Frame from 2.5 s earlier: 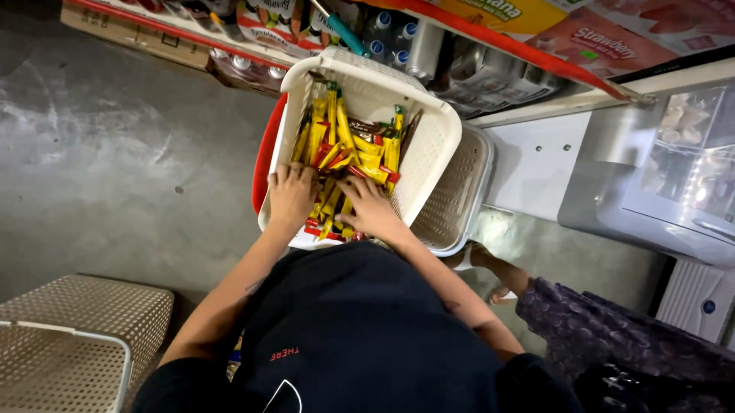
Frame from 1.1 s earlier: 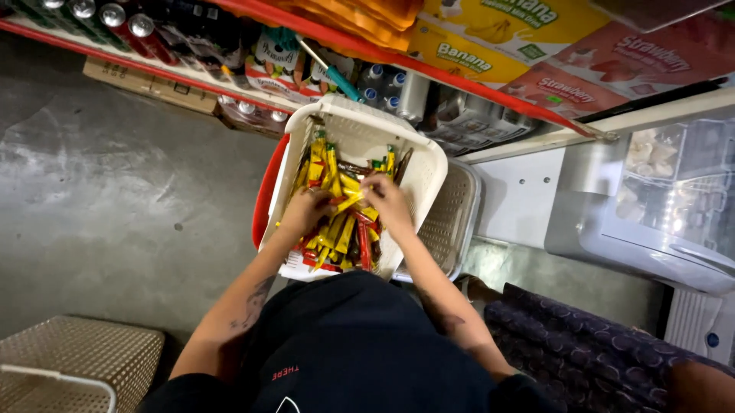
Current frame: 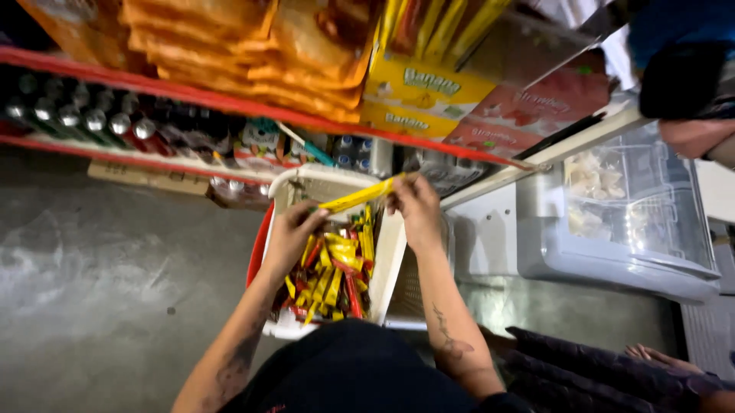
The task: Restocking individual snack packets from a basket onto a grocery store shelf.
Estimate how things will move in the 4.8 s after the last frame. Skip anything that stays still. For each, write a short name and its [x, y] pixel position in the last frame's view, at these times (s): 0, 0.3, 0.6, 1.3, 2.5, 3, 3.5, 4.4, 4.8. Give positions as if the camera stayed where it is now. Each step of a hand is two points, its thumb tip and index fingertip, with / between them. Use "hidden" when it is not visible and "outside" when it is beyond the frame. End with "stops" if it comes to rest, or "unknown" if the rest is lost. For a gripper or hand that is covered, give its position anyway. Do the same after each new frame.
yellow stick packet with green tip: [362, 195] [363, 170] [497, 123] outside [492, 19] stops
left hand: [326, 215]/[332, 221] [342, 172]/[332, 163] [459, 130]/[470, 98] outside [344, 236]/[340, 211] [322, 292]/[329, 262] [320, 292]/[330, 262] [526, 68]/[538, 2] [500, 62]/outside
right hand: [399, 183]/[397, 182] [371, 201]/[379, 168] [477, 127]/[490, 111] outside [341, 259]/[340, 244] [341, 296]/[333, 276] [343, 299]/[333, 277] [521, 23]/[511, 8] outside/[504, 47]

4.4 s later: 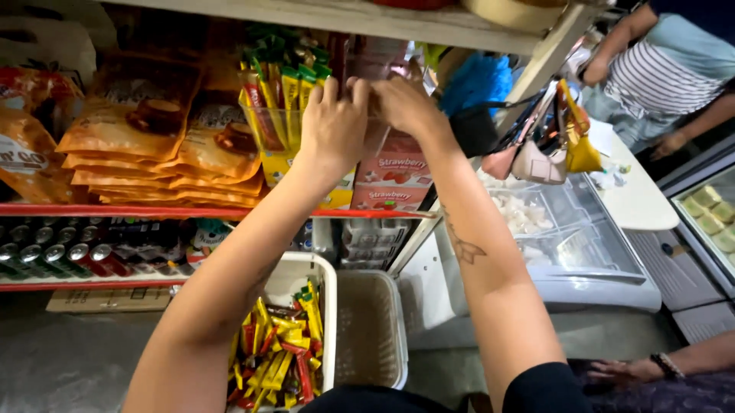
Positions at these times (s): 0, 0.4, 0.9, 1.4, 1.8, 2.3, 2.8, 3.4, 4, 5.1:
bunch of dark red and brown stick packets: hidden [345, 61] [354, 78] [362, 53] [352, 60] [351, 58] [351, 60] [344, 66] [347, 73] [355, 67]
left hand: [368, 126]/[354, 83] [358, 125]/[349, 84] [369, 98]/[356, 87] [380, 70]/[346, 32] [366, 73]/[337, 27] [368, 65]/[336, 25] [368, 67]/[340, 44] [361, 107]/[352, 108] [362, 116]/[355, 115] [361, 100]/[340, 91]
right hand: [366, 97]/[361, 89] [356, 79]/[375, 115] [367, 74]/[357, 85] [368, 58]/[371, 33] [351, 59]/[351, 45] [352, 56]/[344, 44] [364, 60]/[363, 30] [359, 70]/[366, 39] [353, 71]/[366, 50] [353, 68]/[361, 40]

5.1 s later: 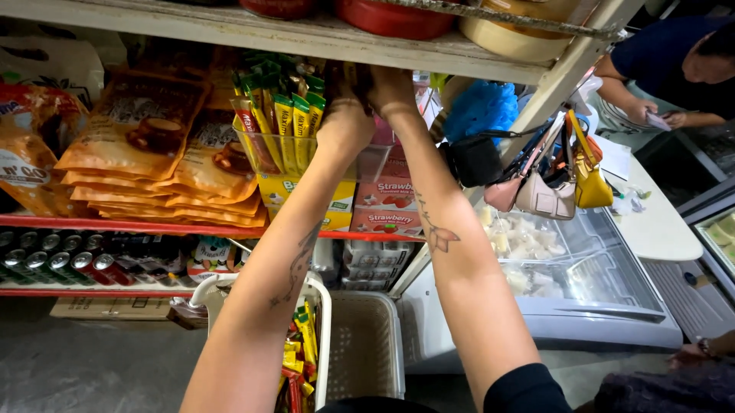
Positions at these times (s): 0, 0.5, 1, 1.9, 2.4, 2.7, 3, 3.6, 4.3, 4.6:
left hand: [364, 115]/[343, 106] [367, 113]/[338, 89] [369, 115]/[344, 108] [371, 112]/[339, 104] [365, 116]/[342, 103] [373, 111]/[344, 105] [368, 114]/[353, 106] [363, 111]/[351, 95] [366, 109]/[337, 64] [368, 112]/[346, 93]
right hand: [357, 82]/[366, 54] [360, 83]/[358, 68] [364, 89]/[365, 85] [366, 85]/[368, 57] [363, 90]/[371, 91] [367, 93]/[369, 87] [372, 104]/[368, 97] [374, 98]/[366, 89] [369, 94]/[366, 78] [375, 100]/[369, 90]

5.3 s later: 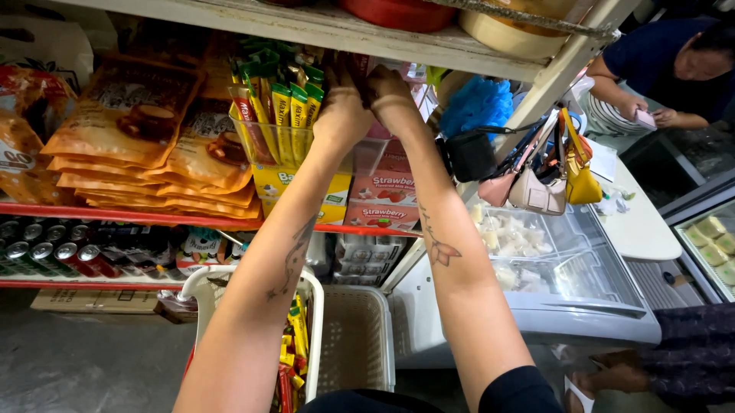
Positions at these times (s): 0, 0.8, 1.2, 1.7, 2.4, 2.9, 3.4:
red stick packet: hidden hidden hidden hidden [362, 85] [379, 89] [298, 92]
left hand: [368, 110]/[337, 79] [355, 108]/[340, 92] [345, 110]/[334, 98] [348, 115]/[346, 105] [353, 101]/[334, 95] [360, 109]/[367, 82] [248, 106]/[237, 79]
right hand: [369, 95]/[365, 88] [363, 103]/[359, 96] [357, 107]/[351, 93] [350, 94]/[371, 39] [355, 94]/[360, 60] [378, 104]/[375, 77] [298, 97]/[306, 79]

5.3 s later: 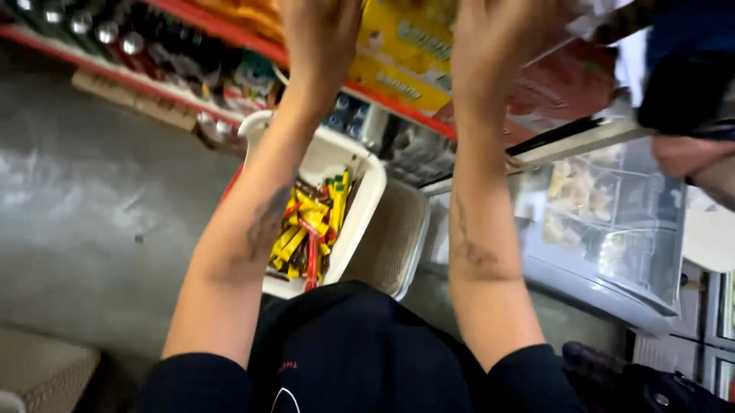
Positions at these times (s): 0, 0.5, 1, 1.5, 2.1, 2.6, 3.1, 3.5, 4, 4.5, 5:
yellow stick packet with green tip: hidden hidden [289, 224] [377, 111] outside outside outside outside hidden hidden hidden
yellow stick packet with green tip: hidden hidden hidden hidden hidden hidden hidden hidden hidden [320, 214] [322, 193]

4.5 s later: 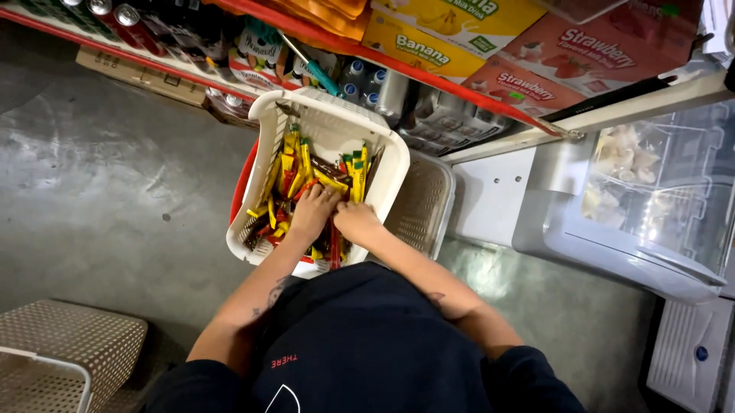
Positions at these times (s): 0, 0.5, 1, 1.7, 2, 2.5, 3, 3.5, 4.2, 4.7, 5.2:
yellow stick packet with green tip: [330, 181] [330, 163] [350, 154] [386, 145] [519, 126] outside outside outside outside hidden hidden
left hand: [328, 206]/[336, 194] [319, 153]/[317, 147] [347, 159]/[348, 132] [378, 152]/[381, 139] [395, 101]/[399, 92] outside outside outside outside outside unknown
right hand: [345, 221]/[345, 218] [338, 183]/[343, 161] [370, 174]/[376, 148] [430, 156]/[428, 143] [590, 149]/[584, 130] outside outside outside outside outside outside

